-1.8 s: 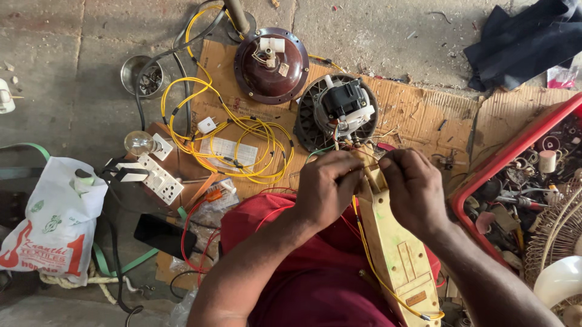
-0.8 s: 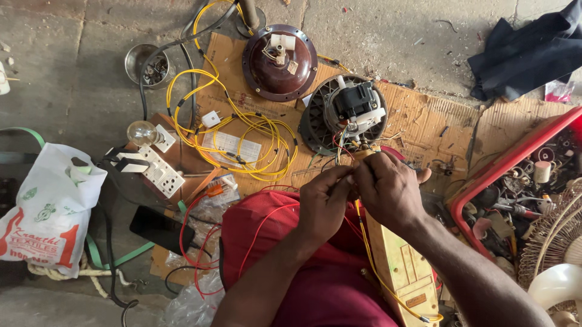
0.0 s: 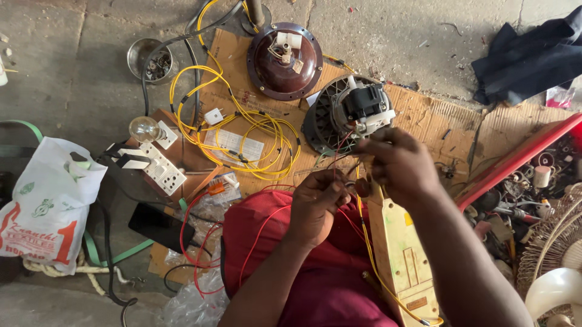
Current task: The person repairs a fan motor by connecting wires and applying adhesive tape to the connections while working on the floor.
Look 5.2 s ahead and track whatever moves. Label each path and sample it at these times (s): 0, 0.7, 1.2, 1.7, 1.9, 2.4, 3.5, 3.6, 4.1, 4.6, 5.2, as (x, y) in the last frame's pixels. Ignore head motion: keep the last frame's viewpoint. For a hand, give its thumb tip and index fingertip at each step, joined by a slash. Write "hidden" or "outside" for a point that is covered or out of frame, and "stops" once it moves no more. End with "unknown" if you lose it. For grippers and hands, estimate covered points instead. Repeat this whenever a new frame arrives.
black electrical tape roll: hidden hidden hidden (377, 176) (377, 176) (381, 164) (411, 227) (408, 225) (399, 220) (391, 219) (396, 216)
thin red wire: (338, 168) (334, 170) (338, 175) (325, 160) (312, 165) (321, 166) (366, 144) stops
thin yellow motor wire: (361, 141) (386, 122) (415, 133) stops
left hand: (336, 185)/(337, 176) (337, 192)/(339, 178) (330, 181)/(331, 177) (321, 181)/(322, 179) (310, 182)/(312, 182) (317, 198)/(313, 169) (394, 242)/(398, 198) (388, 235)/(391, 195) (383, 226)/(386, 212) (371, 221)/(375, 211) (378, 219)/(380, 211)
right hand: (364, 143)/(372, 143) (404, 124)/(405, 120) (456, 140)/(454, 135) (490, 163)/(489, 160) (409, 177)/(406, 166) (379, 187)/(375, 176) (398, 239)/(386, 221) (391, 238)/(381, 219) (372, 236)/(369, 217) (368, 237)/(363, 217) (373, 233)/(365, 215)

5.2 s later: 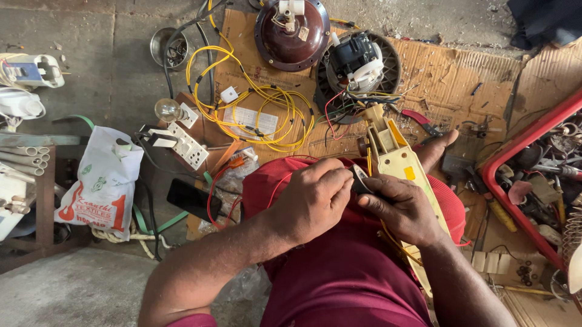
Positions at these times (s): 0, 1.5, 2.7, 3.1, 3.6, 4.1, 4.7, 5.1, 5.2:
black electrical tape roll: (360, 180) (370, 178) (369, 186) (368, 187) (366, 190) (365, 182) (365, 179) (370, 186) (366, 178)
right hand: (363, 202)/(358, 185) (377, 196)/(364, 189) (369, 204)/(359, 196) (367, 209)/(360, 200) (366, 214)/(356, 200) (361, 213)/(356, 196) (360, 208)/(356, 194) (382, 199)/(367, 189) (382, 193)/(373, 176)

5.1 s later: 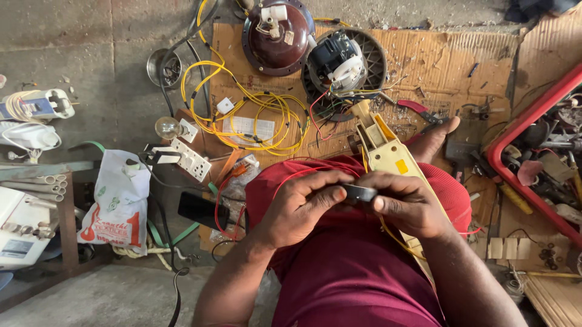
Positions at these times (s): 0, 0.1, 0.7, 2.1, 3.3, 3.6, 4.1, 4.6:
black electrical tape roll: (358, 193) (353, 184) (349, 172) (365, 185) (377, 184) (382, 173) (379, 187) (379, 172)
left hand: (343, 196)/(350, 182) (344, 200)/(346, 187) (360, 199)/(355, 182) (338, 189)/(334, 174) (365, 188)/(355, 186) (372, 182)/(369, 169) (360, 185)/(357, 188) (362, 175)/(360, 167)
right hand: (378, 203)/(363, 193) (377, 197)/(367, 180) (369, 189)/(370, 175) (375, 204)/(372, 186) (378, 212)/(387, 195) (377, 202)/(388, 187) (387, 212)/(389, 195) (370, 200)/(381, 185)

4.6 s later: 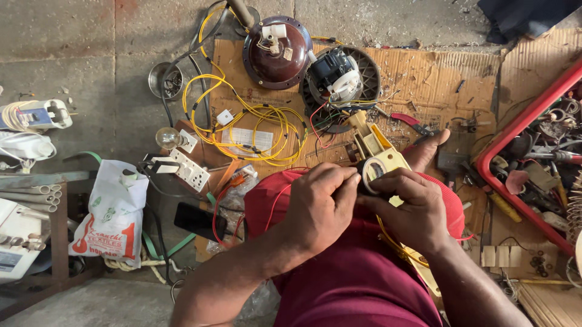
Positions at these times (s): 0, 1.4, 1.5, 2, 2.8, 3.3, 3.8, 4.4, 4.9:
black electrical tape roll: (372, 175) (372, 173) (372, 175) (370, 180) (373, 180) (376, 181) (379, 183) (379, 183) (383, 198)
left hand: (357, 178)/(354, 171) (358, 181)/(361, 179) (355, 181)/(359, 181) (351, 182)/(349, 182) (361, 182)/(363, 171) (361, 179)/(358, 176) (366, 185)/(364, 185) (368, 191)/(367, 183) (368, 207)/(366, 200)
right hand: (364, 203)/(374, 189) (366, 202)/(375, 188) (365, 203)/(374, 188) (368, 207)/(370, 192) (372, 208)/(378, 194) (379, 207)/(383, 190) (398, 192)/(383, 175) (393, 192)/(380, 175) (387, 210)/(375, 193)

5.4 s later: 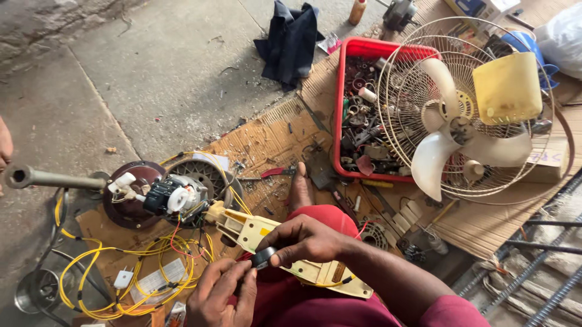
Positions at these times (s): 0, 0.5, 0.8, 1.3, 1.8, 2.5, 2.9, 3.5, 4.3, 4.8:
black electrical tape roll: (264, 258) (267, 269) (267, 269) (273, 263) (275, 262) (275, 259) (274, 257) (271, 257) stops
left hand: (252, 274)/(247, 264) (253, 280)/(247, 280) (256, 281)/(248, 279) (258, 275)/(248, 273) (248, 272)/(243, 260) (261, 274)/(250, 271) (255, 268)/(245, 264) (252, 268)/(243, 264) (237, 265)/(242, 265) (209, 278)/(202, 267)
right hand: (274, 261)/(260, 253) (276, 270)/(263, 263) (276, 268)/(264, 264) (290, 257)/(277, 256) (298, 246)/(282, 250) (292, 259)/(279, 250) (294, 252)/(281, 244) (295, 245)/(280, 244) (289, 268)/(277, 254) (278, 269)/(267, 255)

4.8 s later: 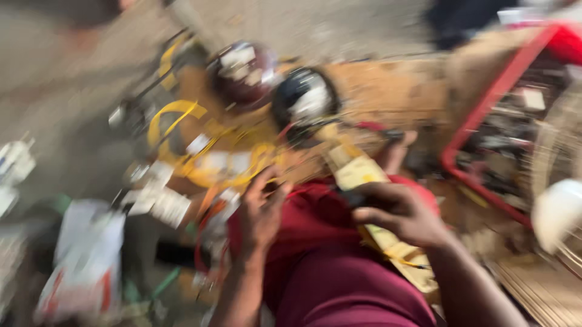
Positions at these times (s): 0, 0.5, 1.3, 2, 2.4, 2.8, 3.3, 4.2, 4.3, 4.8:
black electrical tape roll: (353, 198) (406, 151) (364, 167) (383, 146) (396, 122) (394, 125) (274, 156) (284, 139) stops
fan motor with cream plastic stand: (344, 159) (344, 159) (306, 139) (255, 182) (289, 189) (283, 186) (265, 192) stops
thin red wire: (285, 137) (286, 135) (259, 137) (259, 137) (259, 137) (259, 137) (248, 151) (251, 145) stops
left hand: (285, 183)/(281, 170) (296, 159)/(298, 149) (304, 179)/(303, 163) (267, 244)/(258, 212) (286, 246)/(284, 205) (282, 238)/(285, 211) (267, 153)/(263, 141) (274, 154)/(262, 131) (274, 155)/(265, 131) (278, 153)/(270, 132)
right hand: (361, 215)/(352, 195) (378, 193)/(409, 149) (348, 188)/(349, 176) (374, 162)/(374, 155) (387, 135)/(390, 128) (400, 130)/(396, 131) (284, 183)/(272, 169) (280, 155)/(277, 141) (279, 156)/(275, 142) (280, 158)/(276, 146)

